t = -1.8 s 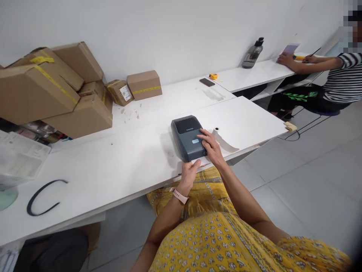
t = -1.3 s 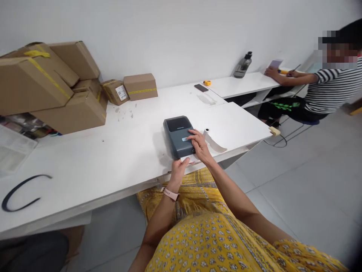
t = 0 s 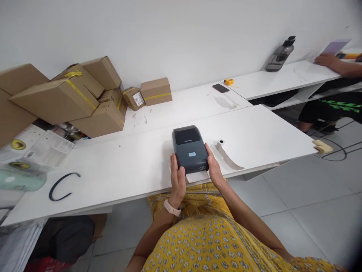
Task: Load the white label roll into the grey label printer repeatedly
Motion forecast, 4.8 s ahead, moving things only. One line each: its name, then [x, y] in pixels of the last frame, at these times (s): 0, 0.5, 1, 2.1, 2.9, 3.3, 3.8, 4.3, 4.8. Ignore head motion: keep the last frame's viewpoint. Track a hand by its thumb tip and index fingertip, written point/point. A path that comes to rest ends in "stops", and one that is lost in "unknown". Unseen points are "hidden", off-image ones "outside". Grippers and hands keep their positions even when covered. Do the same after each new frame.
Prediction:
grey label printer: [190, 149] [189, 141] [186, 136] [187, 134] stops
large white label roll: hidden [188, 144] [188, 144] [216, 125] [210, 127] stops
small white label roll: [220, 144] [220, 144] [220, 144] [220, 144] [220, 144] [221, 144] [189, 145] [191, 148] [194, 154]
left hand: [181, 165]/[174, 153] [168, 138]/[168, 124] [180, 150]/[174, 140] [177, 151]/[178, 144] [177, 151]/[176, 142] [178, 151]/[177, 142] [178, 151]/[176, 143] [179, 150]/[175, 142] [194, 161]/[194, 163]
right hand: [208, 155]/[205, 143] [201, 128]/[199, 111] [185, 77]/[185, 85] [221, 140]/[200, 121] [210, 132]/[207, 121] [221, 148]/[215, 141] [191, 150]/[189, 144] [186, 152]/[185, 150] [189, 151]/[186, 150]

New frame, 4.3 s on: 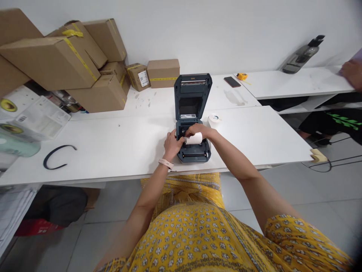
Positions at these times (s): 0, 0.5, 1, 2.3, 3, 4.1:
grey label printer: [192, 121] [192, 121] [192, 121] [192, 136] stops
left hand: [181, 139]/[178, 130] [195, 151]/[195, 153] [196, 159]/[198, 160] [197, 167]/[190, 150] [193, 166]/[190, 154] [179, 160]/[183, 166]
right hand: [188, 141]/[187, 140] [190, 141]/[188, 140] [188, 127]/[188, 128] [208, 153]/[200, 143] [210, 153]/[199, 143] [197, 150]/[194, 144]

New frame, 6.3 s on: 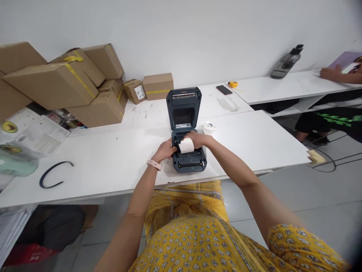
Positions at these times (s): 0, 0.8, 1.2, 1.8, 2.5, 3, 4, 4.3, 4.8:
grey label printer: [186, 131] [185, 132] [186, 133] [185, 130] [186, 131] [185, 131] [186, 136] [188, 143] [189, 146]
large white label roll: [209, 128] [209, 128] [209, 129] [185, 143] stops
small white label roll: [186, 144] [221, 148] stops
left hand: [177, 149]/[177, 143] [176, 149]/[178, 142] [176, 150]/[178, 142] [176, 150]/[178, 143] [175, 150]/[178, 142] [176, 149]/[178, 140] [193, 178]/[194, 171] [188, 176]/[194, 175] [179, 162]/[169, 150]
right hand: [187, 149]/[184, 146] [224, 151]/[219, 141] [209, 135]/[207, 125] [193, 150]/[184, 142] [183, 153]/[181, 143] unknown

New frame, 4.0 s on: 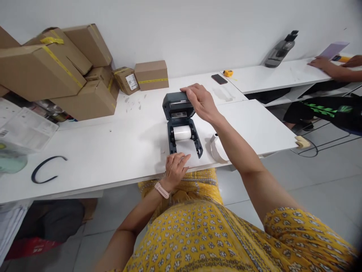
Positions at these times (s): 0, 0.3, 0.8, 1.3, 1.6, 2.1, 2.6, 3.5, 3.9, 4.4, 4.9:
grey label printer: [182, 124] [184, 131] [185, 135] [184, 135] [184, 135] [185, 135] [185, 135] [184, 135] [184, 131] [181, 121] [182, 122]
left hand: [190, 165]/[191, 158] [185, 164]/[191, 163] [176, 151]/[165, 140] [178, 147]/[173, 140] [178, 147]/[173, 140] [189, 163]/[189, 171] [188, 163]/[189, 173] [172, 154]/[169, 144] [168, 145]/[163, 134] [172, 141]/[167, 135] [174, 138]/[169, 132]
right hand: [189, 91]/[178, 92] [197, 131]/[186, 124] [195, 143]/[202, 130] [195, 146]/[199, 135] [195, 146]/[200, 134] [199, 151]/[199, 136] [199, 149]/[195, 139] [197, 150]/[196, 135] [199, 139]/[196, 119] [185, 66]/[180, 67] [183, 68]/[181, 60]

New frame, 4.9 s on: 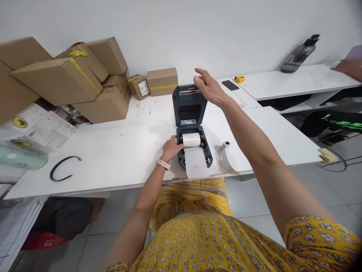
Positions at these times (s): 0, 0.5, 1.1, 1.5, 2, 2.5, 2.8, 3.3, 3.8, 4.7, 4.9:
large white label roll: [191, 140] [191, 138] [192, 140] [222, 120] [216, 125] [216, 130] stops
small white label roll: [226, 146] hidden hidden hidden hidden hidden hidden [251, 141] [197, 142] hidden hidden
left hand: [182, 145]/[178, 137] [182, 145]/[179, 138] [181, 145]/[179, 139] [180, 145]/[179, 138] [180, 145]/[179, 138] [180, 145]/[179, 138] [180, 145]/[179, 138] [180, 145]/[180, 139] [180, 145]/[180, 139] [183, 148]/[185, 136] [190, 153]/[192, 147]
right hand: [196, 77]/[194, 68] [188, 145]/[182, 131] [193, 148]/[185, 139] [226, 135]/[207, 117] [219, 133]/[210, 121] [218, 138]/[210, 125] [229, 141]/[223, 130] [251, 147]/[247, 141] [203, 149]/[197, 142] unknown

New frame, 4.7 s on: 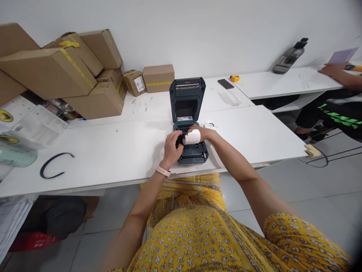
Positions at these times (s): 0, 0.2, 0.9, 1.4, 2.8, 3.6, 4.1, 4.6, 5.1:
grey label printer: [188, 123] [188, 122] [188, 122] [188, 123] [190, 140] stops
left hand: [180, 144]/[182, 132] [186, 149]/[188, 142] [194, 159]/[194, 161] [192, 165]/[196, 165] [193, 168]/[186, 155] [197, 163]/[194, 172] [188, 169]/[190, 178] [183, 163]/[187, 171] [176, 158]/[173, 148]

